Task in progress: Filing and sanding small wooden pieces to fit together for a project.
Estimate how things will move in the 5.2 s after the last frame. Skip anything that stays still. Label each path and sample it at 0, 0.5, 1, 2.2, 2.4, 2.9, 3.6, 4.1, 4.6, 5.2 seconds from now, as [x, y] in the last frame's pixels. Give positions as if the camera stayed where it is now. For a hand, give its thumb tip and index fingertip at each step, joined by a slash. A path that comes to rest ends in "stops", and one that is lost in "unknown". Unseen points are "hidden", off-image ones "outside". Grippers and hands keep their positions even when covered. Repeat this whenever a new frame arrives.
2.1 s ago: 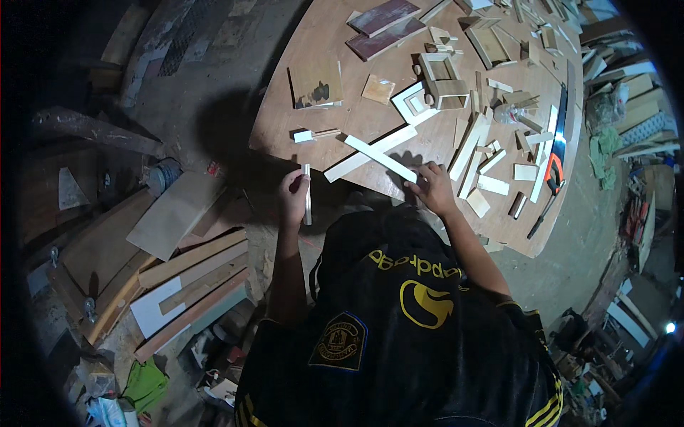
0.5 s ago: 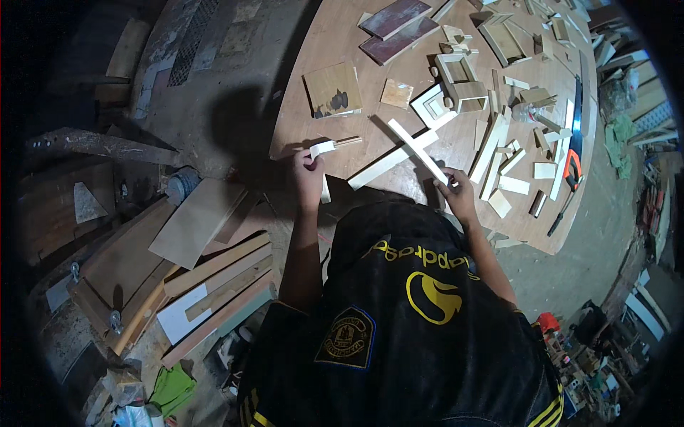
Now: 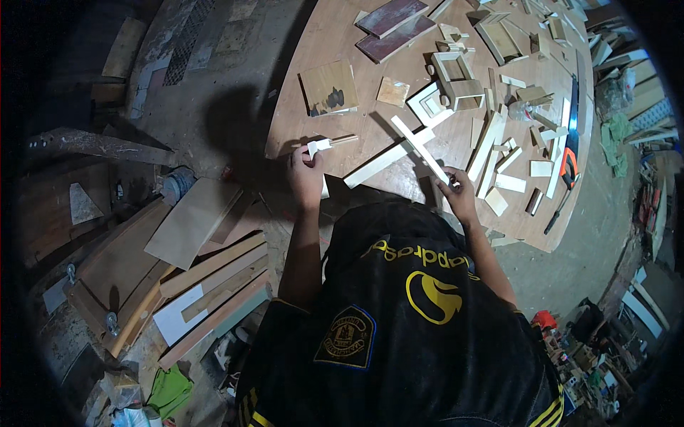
short pale wooden strip: [318, 172] [316, 173] [312, 162] [311, 152] [311, 152] [309, 151] [308, 148] [313, 148] [317, 148] [308, 148]
long pale wooden strip: [421, 151] [401, 153] [409, 149] [403, 137] stops
left hand: [319, 153]/[307, 149] [316, 155]/[305, 151] [309, 145]/[301, 143] [311, 133]/[300, 136] [312, 135]/[301, 137] [305, 153]/[291, 153] [318, 157]/[302, 157] [309, 161]/[301, 154] [306, 154]/[304, 143] [316, 158]/[307, 160]
right hand: [437, 182]/[444, 170] [428, 182]/[433, 168] [433, 179]/[438, 166] [431, 160]/[432, 145] [431, 160]/[431, 145] [428, 155]/[429, 141] stops

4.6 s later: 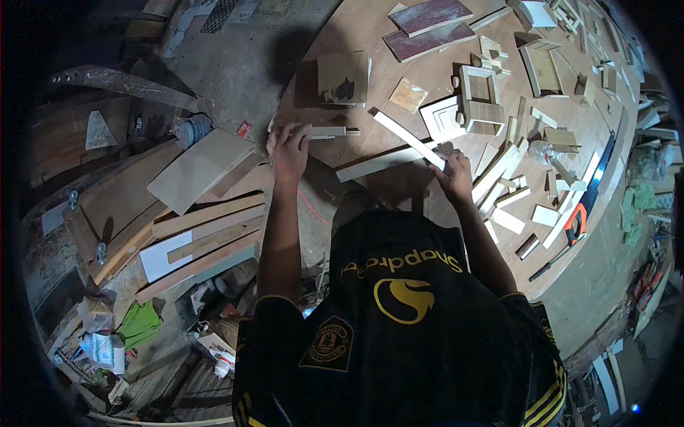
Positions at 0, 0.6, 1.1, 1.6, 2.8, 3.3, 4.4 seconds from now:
short pale wooden strip: [320, 132] [310, 131] [319, 129] [307, 137] [387, 194] [445, 200] [505, 305]
glue-coated wooden spreader stick: [560, 148] [560, 148] [560, 148] hidden [555, 145] [562, 246] [485, 358]
left hand: [308, 136]/[308, 126] [316, 142]/[307, 142] [326, 141]/[314, 141] [311, 144]/[309, 138] [371, 206]/[396, 199] [440, 195]/[457, 192] [498, 298]/[499, 305]
right hand: [433, 168]/[439, 153] [432, 168]/[436, 153] [426, 166]/[443, 145] [453, 170]/[462, 154] [557, 146]/[558, 143] [559, 258]/[558, 258] [455, 347]/[469, 351]

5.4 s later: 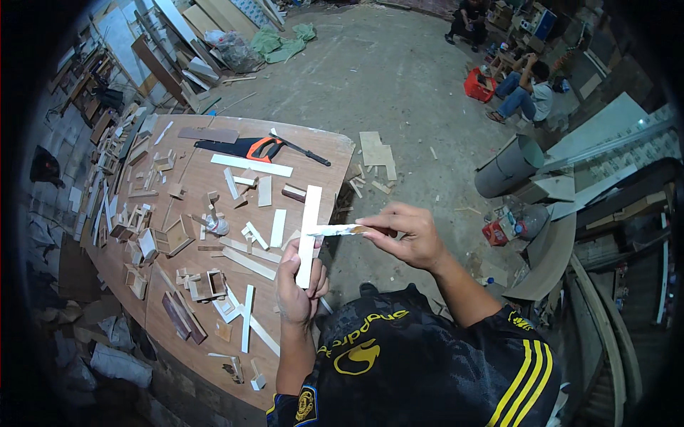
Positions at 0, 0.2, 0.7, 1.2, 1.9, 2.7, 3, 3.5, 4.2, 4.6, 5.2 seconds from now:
short pale wooden strip: [309, 236] [312, 228] [301, 191] [269, 170] [256, 144] [246, 183] [214, 258] [247, 405] [265, 413] [255, 389] [262, 385]
glue-coated wooden spreader stick: [337, 230] [343, 227] [314, 177] [275, 158] [266, 131] [245, 151] [205, 217] [207, 217] [212, 203] [215, 189] [199, 228]
left hand: [291, 253]/[315, 246] [298, 243]/[321, 233] [285, 209]/[306, 199] [255, 187]/[276, 177] [249, 167]/[263, 156] [247, 206]/[255, 190] [220, 280]/[225, 262] [258, 410]/[256, 403] [271, 417]/[279, 411] [268, 389]/[269, 392] [272, 382]/[269, 387]
right hand: [368, 238]/[362, 224] [376, 232]/[368, 218] [353, 185]/[343, 170] [319, 161]/[308, 148] [294, 124]/[281, 118] [274, 142]/[262, 137] [232, 201]/[222, 198] [207, 210]/[209, 204] [218, 202]/[220, 193] [222, 201]/[217, 193] [215, 231]/[219, 225]

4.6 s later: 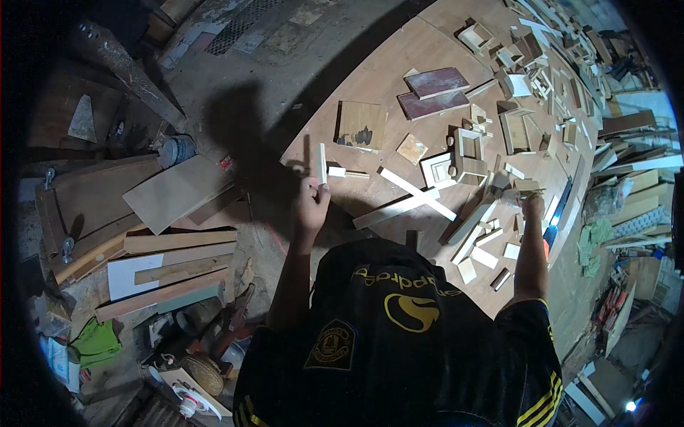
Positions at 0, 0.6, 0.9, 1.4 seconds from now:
right hand: [514, 189]/[521, 184] [510, 201]/[509, 201] [502, 208]/[499, 207] [505, 205]/[501, 204]

